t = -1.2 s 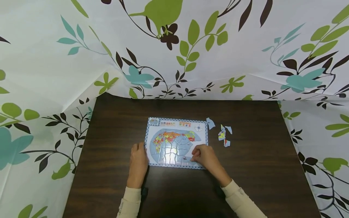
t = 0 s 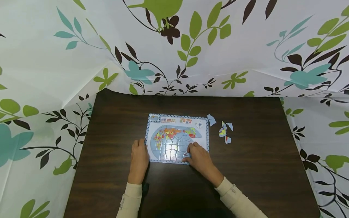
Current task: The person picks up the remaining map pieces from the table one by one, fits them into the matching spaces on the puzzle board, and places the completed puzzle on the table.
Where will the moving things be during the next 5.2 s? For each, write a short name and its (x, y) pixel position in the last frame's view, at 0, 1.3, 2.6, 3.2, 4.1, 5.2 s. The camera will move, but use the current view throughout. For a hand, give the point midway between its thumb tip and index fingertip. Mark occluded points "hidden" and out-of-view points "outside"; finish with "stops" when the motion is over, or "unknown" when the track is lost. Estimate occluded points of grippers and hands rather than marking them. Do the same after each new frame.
blue map piece with red tip: (228, 140) (227, 141) (227, 140) (207, 144) (197, 153) (197, 153)
right hand: (184, 159) (227, 136) (228, 139) (207, 143) (197, 153) (197, 152)

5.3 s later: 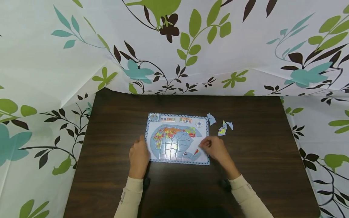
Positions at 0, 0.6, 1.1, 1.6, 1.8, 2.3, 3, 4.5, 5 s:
map piece with yellow-green land: (222, 130) (222, 129) (222, 130) (221, 131) (221, 130) (211, 131) (199, 144) stops
right hand: (200, 147) (225, 127) (225, 128) (224, 128) (224, 128) (212, 127) (197, 141) stops

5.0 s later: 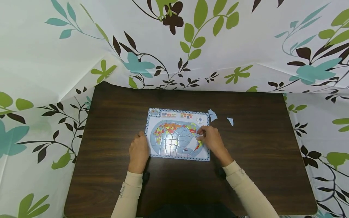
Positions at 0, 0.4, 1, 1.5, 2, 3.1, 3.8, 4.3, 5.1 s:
larger light blue ocean piece: (213, 115) (213, 115) (212, 115) (212, 114) (213, 115) (197, 134) (191, 145) stops
right hand: (197, 137) (208, 122) (215, 112) (213, 113) (215, 113) (200, 131) (196, 145) (196, 143) (193, 146)

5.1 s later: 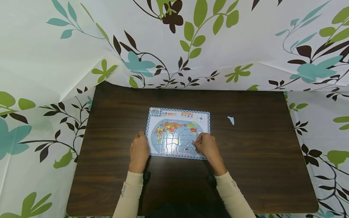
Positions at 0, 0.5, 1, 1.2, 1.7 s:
right hand: (194, 145) (200, 134) (222, 116) (229, 114) (234, 118)

